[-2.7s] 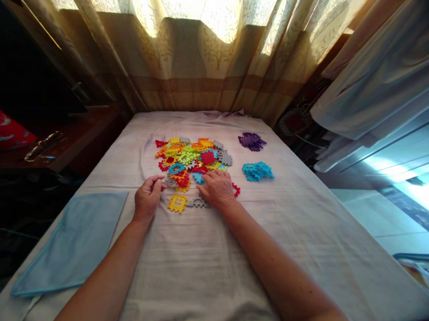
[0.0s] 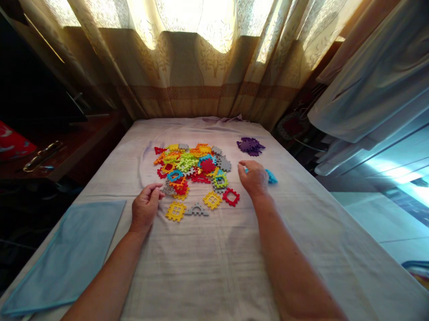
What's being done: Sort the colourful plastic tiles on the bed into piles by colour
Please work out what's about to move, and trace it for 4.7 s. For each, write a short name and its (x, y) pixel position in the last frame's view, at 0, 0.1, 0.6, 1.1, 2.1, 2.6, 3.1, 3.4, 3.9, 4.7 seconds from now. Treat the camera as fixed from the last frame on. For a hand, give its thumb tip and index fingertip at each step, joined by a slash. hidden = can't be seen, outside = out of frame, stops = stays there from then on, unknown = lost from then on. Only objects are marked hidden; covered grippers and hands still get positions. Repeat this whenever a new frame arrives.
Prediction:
blue plastic tile: (220, 182) (220, 182) (216, 181) (213, 181) (251, 163) (259, 169) hidden hidden hidden hidden
solid blue square tile: hidden hidden (208, 160) (208, 160) (208, 160) (208, 160) (208, 160) (205, 161) (206, 168) (213, 173)
right hand: (240, 166)/(238, 163) (223, 172)/(223, 165) (200, 195)/(199, 185) (215, 183)/(211, 178) (253, 167)/(254, 164) (256, 168)/(254, 165) (221, 174)/(218, 167) (210, 168)/(205, 154) (209, 179)/(204, 172) (212, 178)/(215, 167)

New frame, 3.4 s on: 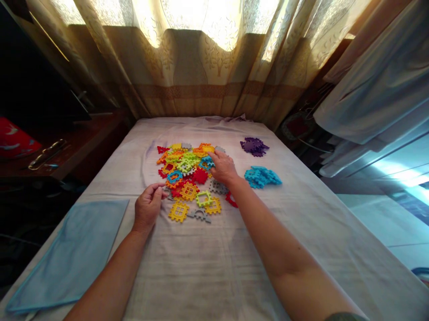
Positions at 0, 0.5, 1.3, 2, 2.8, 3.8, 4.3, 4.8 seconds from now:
solid blue square tile: (208, 161) (209, 168) (216, 173) (268, 174) hidden hidden hidden hidden
blue square tile: hidden hidden hidden (216, 174) (216, 174) (230, 168) (268, 173) (260, 171)
right hand: (213, 168)/(208, 154) (212, 179)/(207, 172) (215, 179)/(218, 167) (261, 175)/(268, 169) (221, 180)/(220, 173) (231, 175)/(231, 162) (266, 181)/(268, 166) (256, 172)/(257, 161)

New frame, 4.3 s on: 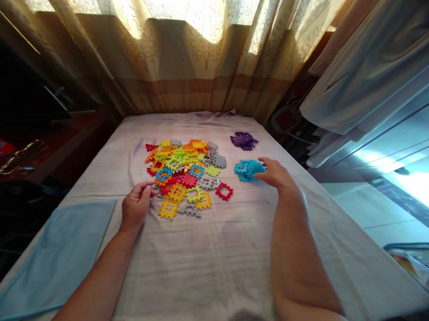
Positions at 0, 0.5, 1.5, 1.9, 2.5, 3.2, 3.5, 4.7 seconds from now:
blue square frame tile: (196, 170) (196, 170) (193, 172) (236, 166) (247, 166) hidden hidden hidden
right hand: (255, 175)/(256, 160) (245, 166)/(246, 155) (198, 178)/(195, 175) (238, 166)/(238, 161) (249, 166)/(250, 162) (170, 184)/(168, 178) (159, 183)/(160, 182) (228, 178)/(229, 167)

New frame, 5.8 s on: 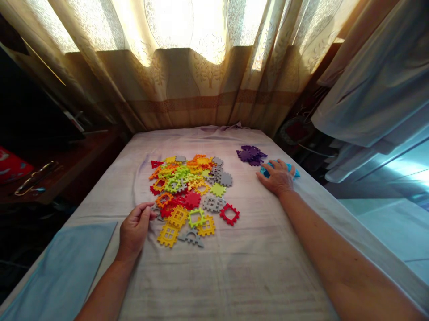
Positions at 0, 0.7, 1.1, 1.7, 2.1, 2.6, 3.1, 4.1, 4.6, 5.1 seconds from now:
heap of mixed-colour tiles: (188, 189) (187, 187) (186, 189) (183, 195) (183, 196) (183, 200) (187, 198) (183, 201) (183, 197) (181, 198)
solid grey square tile: hidden hidden hidden hidden hidden hidden hidden hidden (210, 215) (247, 198)
left hand: (150, 208)/(152, 204) (162, 162)/(158, 160) (181, 169)/(182, 167) (186, 247)/(187, 203) (189, 228)/(187, 200) (180, 252)/(174, 210) (189, 222)/(178, 198) (198, 251)/(200, 223) (185, 234)/(186, 213) (186, 234)/(186, 213)
right hand: (259, 171)/(261, 165) (207, 158)/(212, 154) (186, 175)/(188, 165) (186, 161)/(190, 152) (180, 172)/(180, 166) (202, 184)/(199, 177) (236, 191)/(230, 186) (222, 215)/(219, 210) (211, 220)/(211, 207) (248, 203)/(250, 195)

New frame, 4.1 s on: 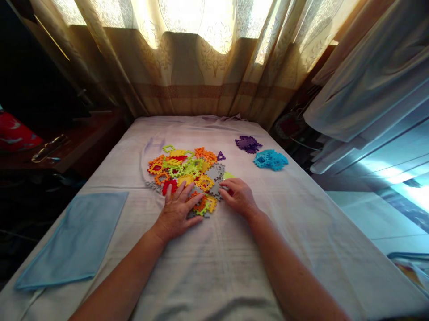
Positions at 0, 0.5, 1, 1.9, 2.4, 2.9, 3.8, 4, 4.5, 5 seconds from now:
red frame tile: (231, 197) (231, 197) (231, 197) (231, 197) (231, 197) (231, 197) (231, 196) (216, 199) stops
solid grey square tile: hidden (211, 187) (242, 177) (245, 180) (245, 180) hidden hidden hidden hidden hidden
grey cut-out tile: hidden hidden (218, 190) (218, 192) (214, 191) (226, 187) (248, 180) (248, 180) (248, 180) hidden
grey window tile: hidden hidden hidden hidden hidden (223, 188) (223, 188) (223, 188) (225, 188) (233, 184)
left hand: (199, 216)/(201, 195) (189, 203)/(190, 187) (189, 203)/(189, 186) (159, 184)/(159, 176) (160, 185)/(160, 177) stops
right hand: (221, 189)/(218, 186) (211, 194)/(211, 184) (243, 182)/(245, 176) (215, 198)/(219, 189) (215, 196)/(210, 188) unknown

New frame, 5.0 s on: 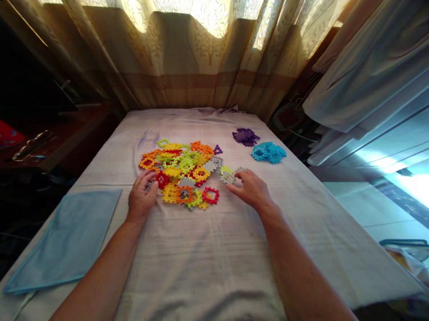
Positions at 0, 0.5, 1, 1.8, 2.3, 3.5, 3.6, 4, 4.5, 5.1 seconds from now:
grey window tile: (230, 178) (245, 173) (245, 173) (245, 173) (245, 173) (245, 173) (245, 173) (245, 173) hidden hidden
solid lime green tile: (226, 170) (226, 170) (222, 175) (208, 182) stops
grey plastic tile: (210, 166) (210, 166) (210, 166) (210, 166) (208, 169) (236, 163) (245, 164) (250, 167) hidden hidden
grey cut-out tile: hidden (218, 162) (218, 162) (218, 162) (218, 162) (218, 162) (218, 162) (218, 162) (221, 162) (234, 158)
right hand: (229, 185)/(235, 179) (243, 176)/(249, 168) (221, 183)/(222, 179) (213, 177)/(213, 167) (208, 174)/(209, 169) (235, 167)/(238, 165) (243, 167)/(247, 166) (249, 168)/(254, 169) (222, 168)/(222, 160) (232, 164)/(235, 158)

